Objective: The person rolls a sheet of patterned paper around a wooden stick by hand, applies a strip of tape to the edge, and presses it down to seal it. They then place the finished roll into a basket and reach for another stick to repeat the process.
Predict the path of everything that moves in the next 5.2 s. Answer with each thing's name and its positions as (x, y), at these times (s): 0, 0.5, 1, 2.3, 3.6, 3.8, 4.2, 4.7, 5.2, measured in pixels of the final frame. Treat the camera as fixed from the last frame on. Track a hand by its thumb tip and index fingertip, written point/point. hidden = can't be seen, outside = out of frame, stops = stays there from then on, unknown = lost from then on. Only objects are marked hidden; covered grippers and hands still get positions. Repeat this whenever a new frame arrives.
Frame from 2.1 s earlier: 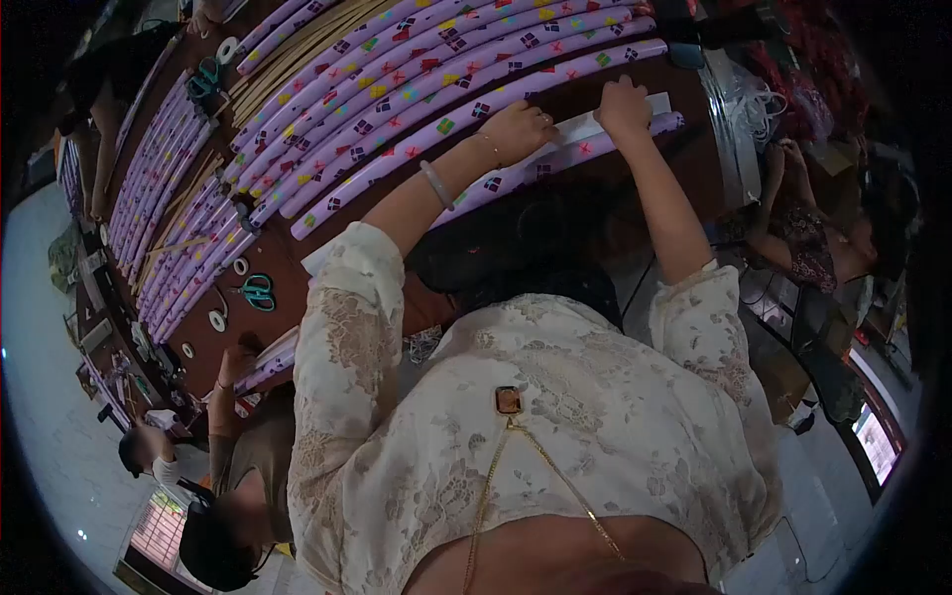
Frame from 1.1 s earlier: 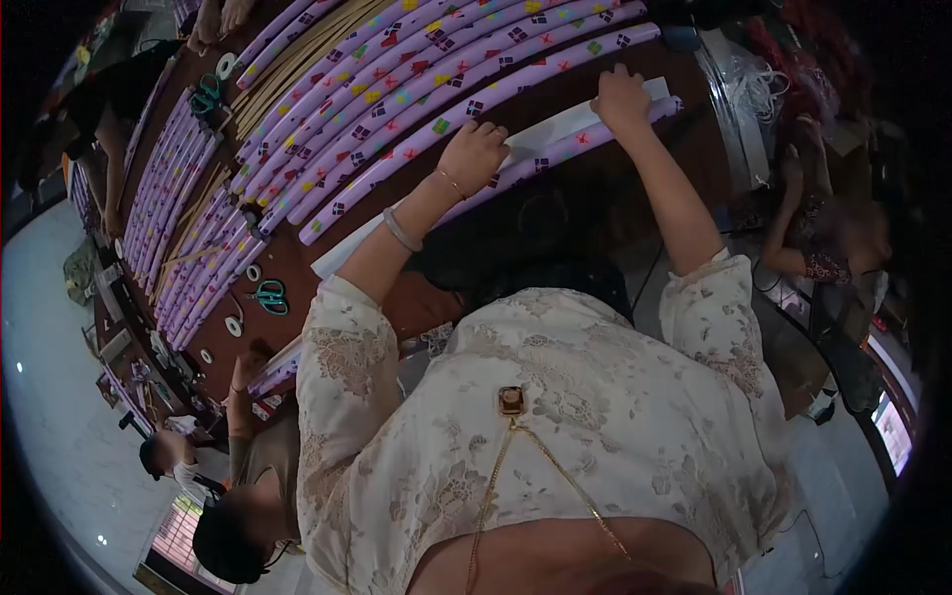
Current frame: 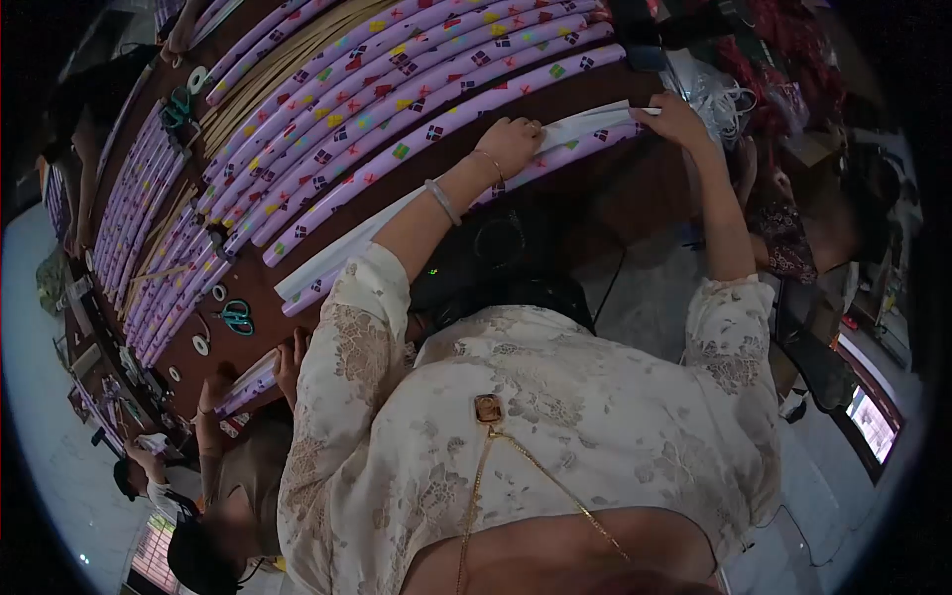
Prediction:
purple patterned paper sheet, rolled up: (464, 184) (470, 182) (468, 181) (483, 181) (489, 169) (489, 167) (487, 167) (481, 166) (469, 177)
white tape roll: (649, 112) (639, 102) (637, 101) (631, 103) (644, 104) (646, 107) (645, 112) stops
left hand: (525, 147)/(543, 133) (526, 147)/(542, 131) (529, 145)/(541, 133) (592, 128)/(594, 123) (620, 109)/(612, 100) stops
right hand: (631, 113)/(653, 108) (626, 106)/(648, 95) (628, 105)/(647, 96) (624, 109)/(641, 95) (638, 111)/(648, 97) (639, 110)/(638, 99) stops

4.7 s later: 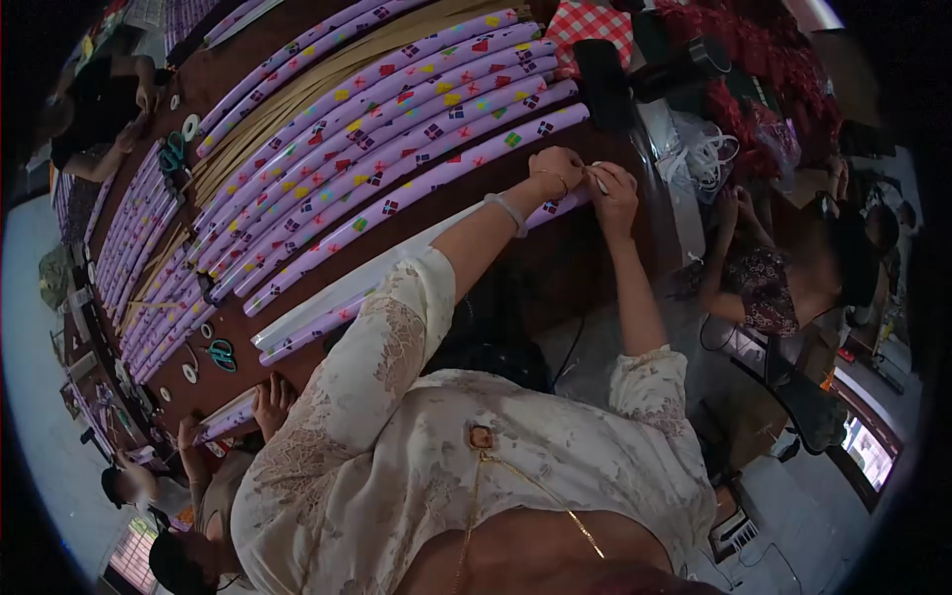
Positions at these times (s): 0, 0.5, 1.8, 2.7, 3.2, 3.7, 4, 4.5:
purple patterned paper sheet, rolled up: (431, 241) (421, 250) (415, 272) (393, 282) (391, 277) (400, 274) (390, 279) (358, 324)
white tape roll: (601, 180) (598, 184) (631, 183) (629, 210) stops
left hand: (583, 168)/(578, 168) (577, 171)/(576, 170) (372, 251)/(371, 237) (345, 284)/(337, 277) (346, 284)/(335, 276) (349, 284)/(338, 275) (335, 274)/(334, 265) (300, 334)/(293, 324)
right hand: (591, 175)/(592, 168) (590, 180)/(591, 171) (621, 179)/(658, 154) (486, 207)/(498, 204) (528, 189)/(539, 180) (588, 163)/(592, 158) (591, 198)/(592, 190) (464, 246)/(468, 235)

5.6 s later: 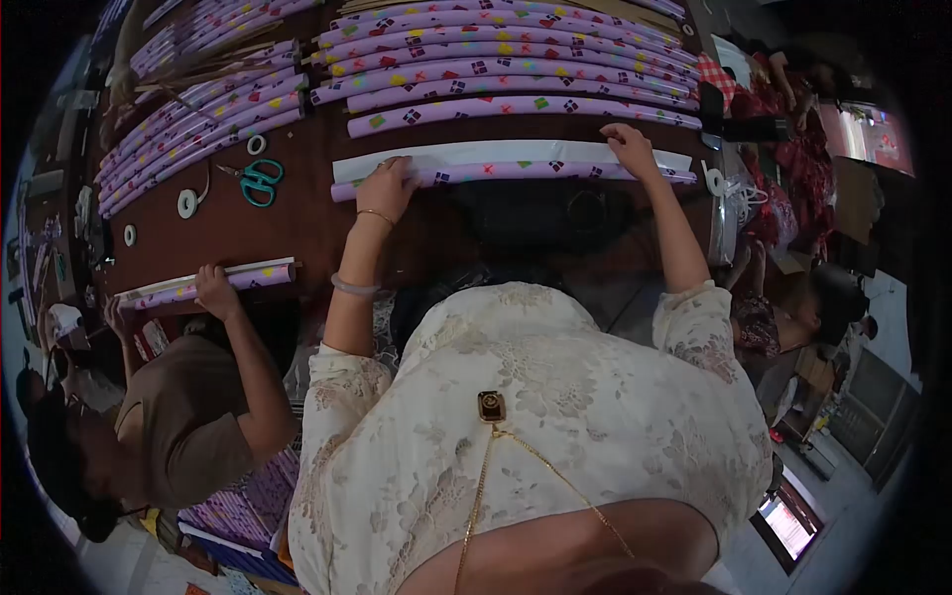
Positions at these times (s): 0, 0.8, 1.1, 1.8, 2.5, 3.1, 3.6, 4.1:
purple patterned paper sheet, rolled up: (513, 162) (534, 165) (534, 166) (533, 169) (535, 169) (540, 167) stops
left hand: (419, 180)/(412, 166) (555, 162)/(550, 161) (557, 162)/(553, 163) (562, 160)/(557, 160) (566, 160)/(562, 160) (502, 164)/(500, 161) (472, 172)/(476, 170) (467, 175)/(467, 171)
right hand: (607, 140)/(605, 131) (608, 160)/(616, 160) (604, 162)/(605, 145) (580, 161)/(585, 156) (585, 163)/(586, 157) (591, 160)/(593, 159) stops

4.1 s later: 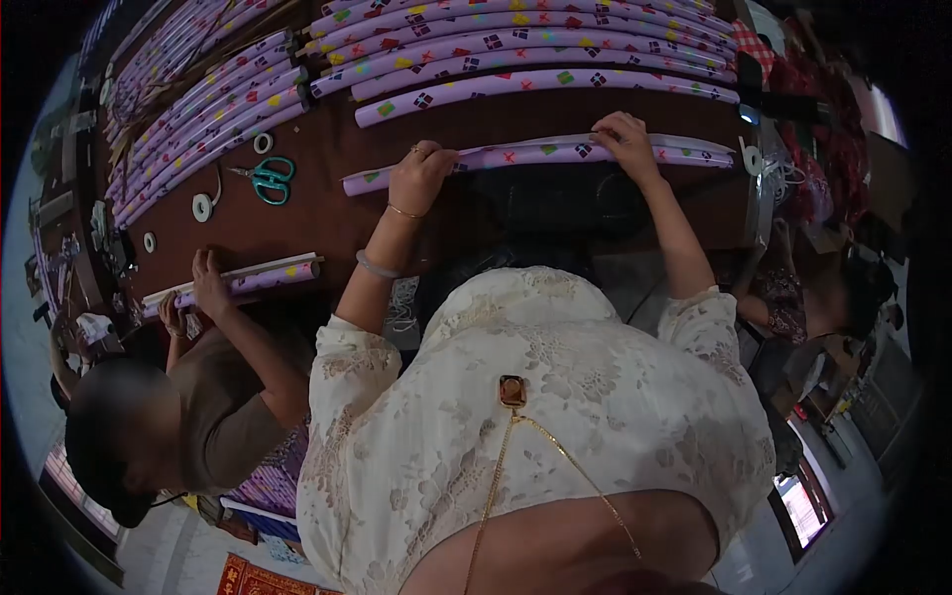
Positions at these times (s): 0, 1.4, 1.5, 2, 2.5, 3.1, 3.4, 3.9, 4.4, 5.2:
purple patterned paper sheet, rolled up: (535, 152) (543, 152) (545, 151) (550, 153) (564, 156) (577, 157) (570, 142) (535, 144) (550, 136) (548, 136)
left hand: (452, 159)/(452, 154) (461, 157)/(452, 159) (462, 157)/(453, 161) (460, 162)/(457, 162) (469, 166)/(469, 161) (466, 160)/(467, 155) (435, 140)/(429, 121) (352, 167)/(343, 165) stops
right hand: (596, 137)/(599, 132) (607, 139)/(609, 136) (609, 140)/(612, 137) (622, 143)/(628, 139) (691, 155)/(686, 146) (738, 162)/(734, 152) (732, 141)/(732, 130) (730, 130)/(738, 131) (365, 158)/(366, 151) (352, 155)/(359, 146)

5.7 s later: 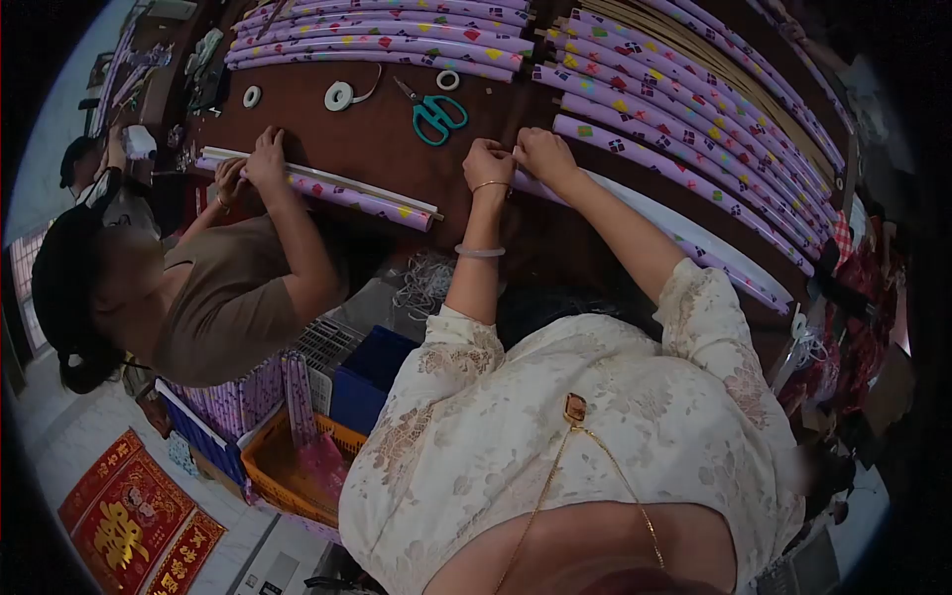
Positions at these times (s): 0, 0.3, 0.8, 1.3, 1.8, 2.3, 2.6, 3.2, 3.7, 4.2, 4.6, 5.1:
purple patterned paper sheet, rolled up: (677, 228) (676, 228) (675, 229) (674, 231) (673, 231) (672, 230) (673, 229) (673, 228) (672, 227) (660, 218) (639, 207) (621, 188)
white tape backing strip: hidden hidden hidden hidden hidden hidden hidden hidden hidden (647, 184) (743, 253) (734, 223)
left hand: (509, 155)/(495, 149) (506, 156)/(496, 149) (502, 153)/(494, 148) (508, 154)/(500, 145) (513, 156)/(501, 142) (514, 156)/(500, 143) (515, 156)/(500, 143) (514, 155)/(500, 144) (513, 154)/(499, 144) (510, 152)/(495, 142) (488, 139)/(479, 128) (529, 159)/(527, 152)
right hand: (517, 147)/(525, 143) (517, 150)/(524, 144) (522, 142)/(525, 138) (525, 151)/(523, 141) (525, 147)/(527, 140) (519, 154)/(522, 153) (520, 154)/(522, 152) (521, 155)/(525, 151) (523, 151)/(528, 148) (686, 191)/(679, 191) (792, 338)/(788, 336) (659, 218)/(669, 208)

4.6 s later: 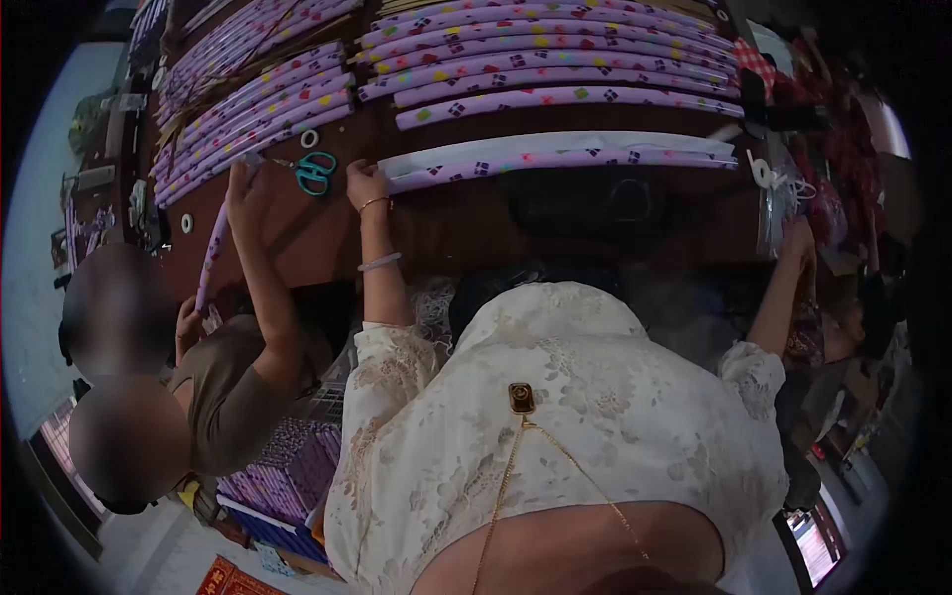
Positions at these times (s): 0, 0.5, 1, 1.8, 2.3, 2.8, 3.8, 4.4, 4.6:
purple patterned paper sheet, rolled up: (556, 152) (529, 143) (542, 146) (552, 166) (552, 161) (555, 160) (562, 153) stops
white tape backing strip: (699, 143) (656, 113) (808, 184) (792, 167) hidden hidden hidden hidden hidden
long flat wooden stick: hidden hidden hidden hidden hidden hidden outside (620, 10) (617, 103)
left hand: (375, 167)/(364, 161) (420, 165)/(416, 159) (403, 177)/(402, 165) (399, 190)/(403, 179) (405, 190)/(411, 174) (424, 180)/(425, 154) (496, 35)/outside (356, 27)/(362, 18) (343, 129)/(344, 121)
right hand: (793, 205)/(788, 205) (574, 152)/(580, 136) (865, 248)/(862, 238) (780, 157)/(778, 146) (780, 178)/(778, 172) (644, 4)/(645, 1) outside (788, 83)/(787, 77) (783, 149)/(782, 141)

